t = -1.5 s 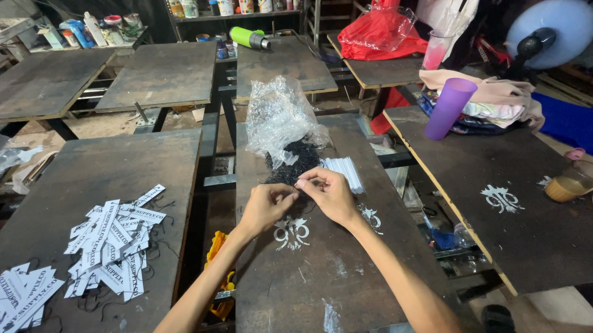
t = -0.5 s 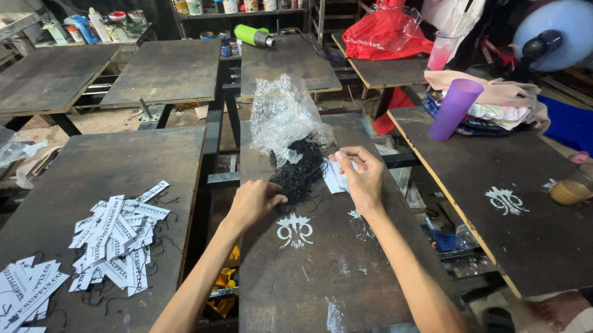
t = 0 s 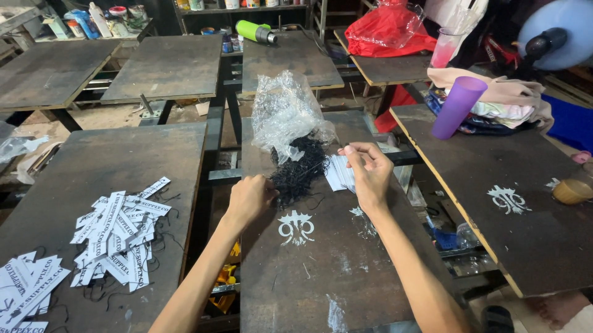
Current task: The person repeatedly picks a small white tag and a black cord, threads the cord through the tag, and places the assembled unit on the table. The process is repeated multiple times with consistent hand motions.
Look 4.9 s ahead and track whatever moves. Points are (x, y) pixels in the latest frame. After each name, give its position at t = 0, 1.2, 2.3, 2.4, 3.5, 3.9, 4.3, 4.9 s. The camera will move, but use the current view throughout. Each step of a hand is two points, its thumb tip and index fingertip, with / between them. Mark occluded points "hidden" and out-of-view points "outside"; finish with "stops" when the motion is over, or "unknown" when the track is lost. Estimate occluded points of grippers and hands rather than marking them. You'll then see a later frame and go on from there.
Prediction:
left hand: (273, 194)/(273, 189) (285, 189)/(291, 180) (290, 192)/(291, 185) (295, 194)/(295, 185) (291, 186)/(293, 187) (290, 180)/(289, 180) (285, 183)/(286, 181) (299, 192)/(299, 184)
right hand: (345, 148)/(345, 147) (340, 155)/(341, 153) (309, 185)/(304, 183) (311, 183)/(306, 181) (311, 176)/(310, 176) (302, 191)/(304, 192) (309, 182)/(311, 185) (308, 178)/(307, 178)

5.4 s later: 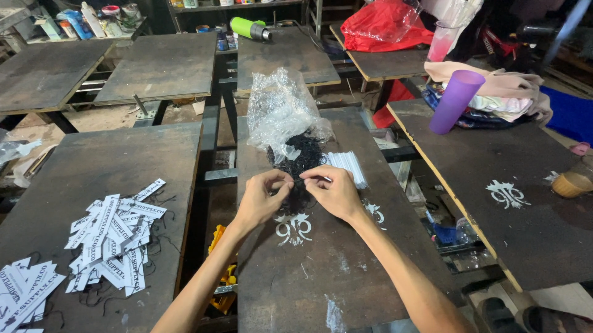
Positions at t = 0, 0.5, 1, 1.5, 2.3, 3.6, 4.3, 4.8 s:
thin black cord: (297, 180) (300, 180) (300, 186) (300, 181) hidden (288, 181) stops
left hand: (288, 186)/(292, 183) (295, 193)/(296, 190) (301, 193)/(300, 182) (291, 186)/(291, 177) (262, 179)/(264, 168) (289, 175)/(283, 172) (287, 175)/(288, 170) (283, 179)/(284, 165)
right hand: (307, 183)/(300, 177) (309, 173)/(308, 174) (301, 177)/(301, 178) (306, 173)/(306, 176) (309, 170)/(310, 172) (339, 163)/(339, 162) (361, 169)/(361, 167) (361, 158)/(360, 152)

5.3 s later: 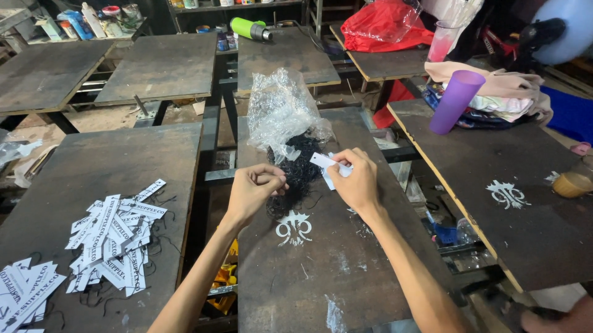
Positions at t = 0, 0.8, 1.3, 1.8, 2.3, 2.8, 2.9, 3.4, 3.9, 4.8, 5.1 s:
white printed hang tag: (330, 165) (311, 169) (306, 176) (306, 177) (307, 178) (309, 188) (311, 189) (312, 191) (308, 186) (302, 178) (297, 174)
thin black cord: (284, 184) (280, 184) (281, 181) (283, 180) (287, 177) (292, 186) (293, 187) (298, 184) (294, 181) (283, 174) (279, 172)
left hand: (285, 181)/(286, 176) (280, 181)/(284, 177) (284, 182)/(286, 177) (286, 181)/(287, 176) (282, 181)/(281, 165) (293, 187)/(291, 171) (294, 190)/(295, 172) (300, 198)/(299, 176) (294, 197)/(292, 176) (287, 192)/(284, 170) (285, 188)/(281, 166)
right hand: (334, 167)/(333, 164) (311, 175)/(316, 170) (302, 182)/(302, 167) (304, 186)/(301, 171) (305, 184)/(301, 169) (300, 187)/(299, 182) (300, 187)/(300, 184) (302, 184)/(303, 187) (313, 172)/(316, 174) (344, 151)/(345, 152) (354, 147)/(355, 148)

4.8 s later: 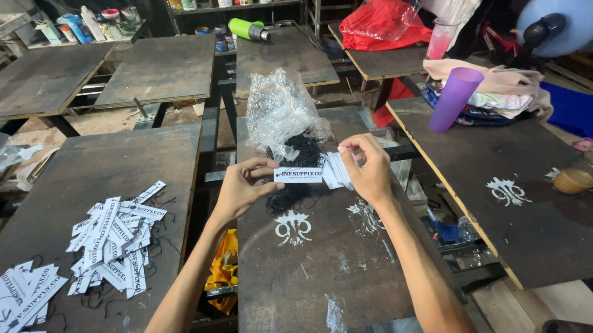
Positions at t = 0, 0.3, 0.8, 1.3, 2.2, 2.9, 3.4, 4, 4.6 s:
white printed hang tag: (298, 175) (294, 171) (284, 163) (239, 138) (104, 223) (101, 224) stops
thin black cord: (281, 172) (276, 170) (267, 163) (216, 143) hidden hidden hidden hidden hidden
left hand: (285, 189)/(281, 167) (283, 185)/(279, 164) (275, 178)/(267, 154) (231, 154)/(216, 132) (82, 213)/(76, 201) (152, 158)/(158, 151) (281, 185)/(286, 181) (302, 192)/(305, 192) (311, 213)/(312, 209)
right hand: (341, 148)/(343, 149) (352, 144)/(353, 145) (353, 146)/(353, 146) (340, 152)/(338, 150) (344, 152)/(340, 150) (311, 193)/(309, 192) (312, 209)/(314, 212) (313, 171)/(312, 175) (321, 157)/(316, 161)

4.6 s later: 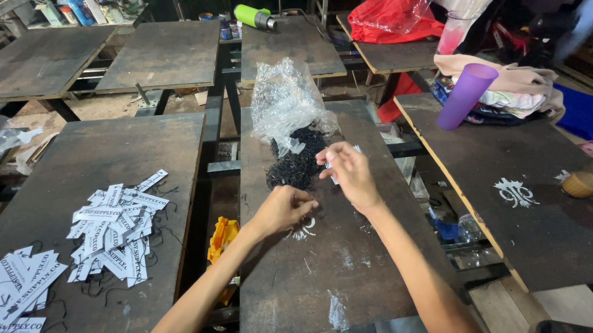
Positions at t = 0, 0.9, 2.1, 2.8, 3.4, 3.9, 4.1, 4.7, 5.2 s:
white printed hang tag: hidden hidden hidden (357, 142) (317, 160) (302, 164) stops
thin black cord: (315, 187) (301, 177) (283, 170) (284, 171) (286, 168) (286, 165) stops
left hand: (315, 208)/(316, 204) (300, 172)/(299, 165) (285, 164)/(283, 157) (286, 167)/(284, 159) (286, 165)/(280, 154) (285, 166)/(279, 155) (285, 165)/(280, 154) (284, 165)/(279, 152) (283, 164)/(278, 149)
right hand: (328, 152)/(323, 155) (301, 185)/(299, 179) (368, 170)/(367, 168) (365, 155)/(365, 152) (323, 163)/(321, 167) (314, 170)/(315, 174) stops

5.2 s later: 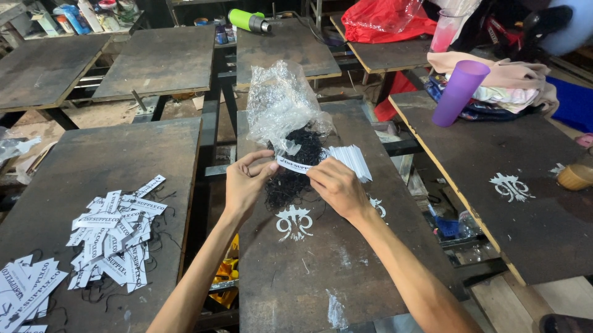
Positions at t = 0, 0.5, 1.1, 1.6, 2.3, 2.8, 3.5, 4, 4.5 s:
white printed hang tag: (297, 166) (296, 170) (307, 181) (308, 180) (302, 168) (295, 164) (290, 162) (286, 159) (266, 144)
thin black cord: (280, 162) (281, 163) (296, 176) (297, 172) (288, 162) (281, 158) (275, 156) (271, 155) (246, 141)
left hand: (278, 165)/(273, 150) (280, 169)/(273, 158) (295, 182)/(294, 172) (289, 175)/(293, 172) (279, 168)/(281, 164) (274, 163)/(275, 158) (271, 162)/(270, 158) (267, 159)/(266, 155) (244, 146)/(247, 144)
right hand: (310, 175)/(307, 177) (303, 176)/(305, 174) (303, 176)/(301, 178) (306, 172)/(305, 172) (319, 160)/(318, 160) (334, 150)/(334, 149) (355, 138)/(353, 139) (360, 137)/(359, 138) (331, 159)/(330, 156)

